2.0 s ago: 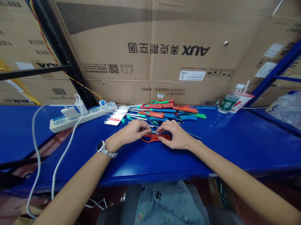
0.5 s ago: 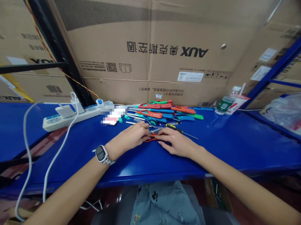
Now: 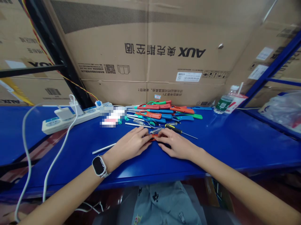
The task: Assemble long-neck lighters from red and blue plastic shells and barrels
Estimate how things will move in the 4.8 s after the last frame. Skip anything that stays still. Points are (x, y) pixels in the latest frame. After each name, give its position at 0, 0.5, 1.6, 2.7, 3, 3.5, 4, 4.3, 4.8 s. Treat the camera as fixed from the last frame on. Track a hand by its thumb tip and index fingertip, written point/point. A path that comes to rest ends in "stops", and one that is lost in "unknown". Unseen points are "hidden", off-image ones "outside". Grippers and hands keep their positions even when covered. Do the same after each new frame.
clear lighter fuel tank: hidden (157, 129) (158, 135) (159, 137) stops
left hand: (152, 143)/(152, 141) (153, 144)/(154, 143) (154, 139)/(155, 131) (153, 142)/(155, 137) stops
right hand: (159, 145)/(153, 143) (156, 132)/(154, 132) (159, 136)/(156, 135) (160, 138)/(155, 136) (159, 138)/(154, 137) (161, 139)/(153, 136) (161, 137)/(151, 135) (160, 138)/(153, 137) (158, 145)/(153, 133)

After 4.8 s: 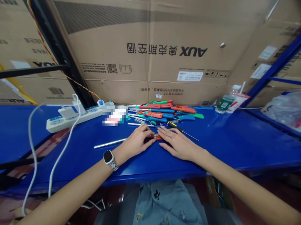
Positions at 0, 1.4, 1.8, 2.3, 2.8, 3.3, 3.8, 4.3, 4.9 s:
silver metal barrel: (112, 143) (122, 134) (127, 131) (128, 133) (128, 134) (128, 134) (128, 134) hidden hidden
left hand: (155, 139)/(156, 136) (132, 135)/(138, 133) (137, 133)/(143, 133) (139, 133)/(143, 134) (140, 133)/(143, 134) (140, 133)/(144, 133) (141, 133)/(144, 134) (143, 135)/(144, 137) (140, 136)/(142, 137)
right hand: (160, 144)/(154, 132) (146, 136)/(143, 133) (146, 133)/(144, 134) (146, 133)/(144, 135) (147, 134)/(142, 133) (148, 133)/(143, 132) (147, 133)/(142, 133) (146, 135)/(144, 137) (146, 136)/(143, 137)

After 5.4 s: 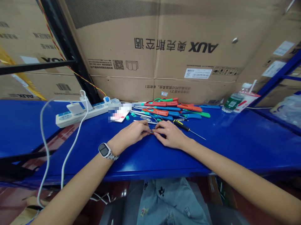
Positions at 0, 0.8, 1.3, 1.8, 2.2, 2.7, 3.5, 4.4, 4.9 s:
red lighter shell half, open side up: (159, 134) (169, 133) (172, 133) (173, 133) (172, 133) stops
red lighter shell cover half: (158, 112) (157, 112) (169, 104) (170, 111) (165, 112) stops
green plastic trigger: hidden hidden hidden hidden (159, 120) (159, 120) (162, 115) (164, 120) (163, 127)
left hand: (149, 132)/(150, 135) (153, 131)/(155, 130) (166, 135)/(170, 133) (165, 137)/(168, 130) (167, 137)/(167, 133) (165, 137)/(166, 131) (156, 118)/(158, 118) (163, 121)/(162, 121) (162, 124)/(161, 126)
right hand: (154, 133)/(152, 134) (156, 112)/(160, 114) (171, 106)/(167, 105) (168, 112)/(165, 112) (164, 112)/(161, 107) (163, 122)/(162, 122) (163, 117)/(163, 117) (163, 115)/(161, 117) (161, 122)/(164, 119)

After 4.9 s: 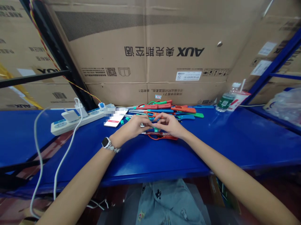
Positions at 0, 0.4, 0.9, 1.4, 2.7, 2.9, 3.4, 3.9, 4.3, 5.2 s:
green plastic trigger: (156, 130) (154, 133) (155, 136) (157, 136) (157, 134) (159, 134) (159, 134) (157, 132) stops
left hand: (154, 127)/(154, 129) (151, 131)/(152, 134) (153, 133)/(153, 136) (153, 134)/(152, 138) (152, 135)/(154, 135) (152, 135)/(154, 137) (153, 134)/(154, 138) (153, 132)/(154, 136) (153, 133)/(156, 134) (151, 133)/(156, 135)
right hand: (153, 125)/(157, 122) (160, 135)/(158, 129) (159, 135)/(158, 129) (161, 132)/(156, 129) (157, 136)/(158, 136) (158, 135)/(158, 135) (158, 136)/(156, 135) (160, 133)/(156, 133) (160, 134)/(157, 134) (159, 133)/(159, 135)

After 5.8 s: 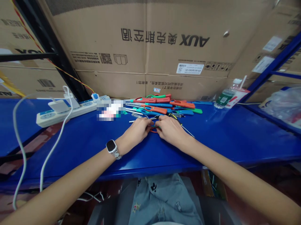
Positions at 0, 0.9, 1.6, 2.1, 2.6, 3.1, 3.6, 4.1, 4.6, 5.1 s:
silver metal barrel: (139, 124) (140, 123) (140, 123) (140, 124) (140, 123) (140, 123) (140, 124) (141, 123) (142, 125) (125, 132)
left hand: (148, 127)/(153, 129) (152, 125)/(154, 128) (152, 125)/(154, 129) (151, 126)/(155, 129) (150, 126)/(153, 130) (151, 126)/(155, 129) (151, 125)/(153, 130) (151, 125)/(156, 128) (160, 134)/(157, 127) (157, 135)/(155, 129)

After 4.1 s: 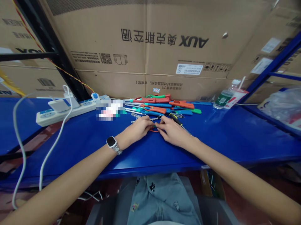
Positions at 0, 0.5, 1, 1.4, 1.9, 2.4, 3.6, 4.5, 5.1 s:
silver metal barrel: (141, 123) (141, 124) (125, 131) (126, 128) (125, 129) (124, 130) (131, 129) (129, 128) (129, 126)
red lighter shell cover half: (155, 109) (155, 109) (155, 109) (155, 109) (155, 109) (155, 109) (155, 107) (158, 125) (156, 124)
left hand: (151, 125)/(155, 128) (159, 134)/(156, 126) (156, 134)/(154, 129) (145, 128)/(151, 128) (146, 129)/(154, 130) (144, 130)/(151, 131) (139, 111)/(147, 112) (135, 131)/(139, 130) (140, 127)/(143, 128)
right hand: (158, 129)/(155, 129) (158, 131)/(156, 127) (157, 132)/(156, 130) (157, 132)/(156, 129) (157, 132)/(156, 131) (158, 132)/(158, 131) (155, 108)/(152, 106) (162, 128)/(158, 124) (158, 127)/(155, 120)

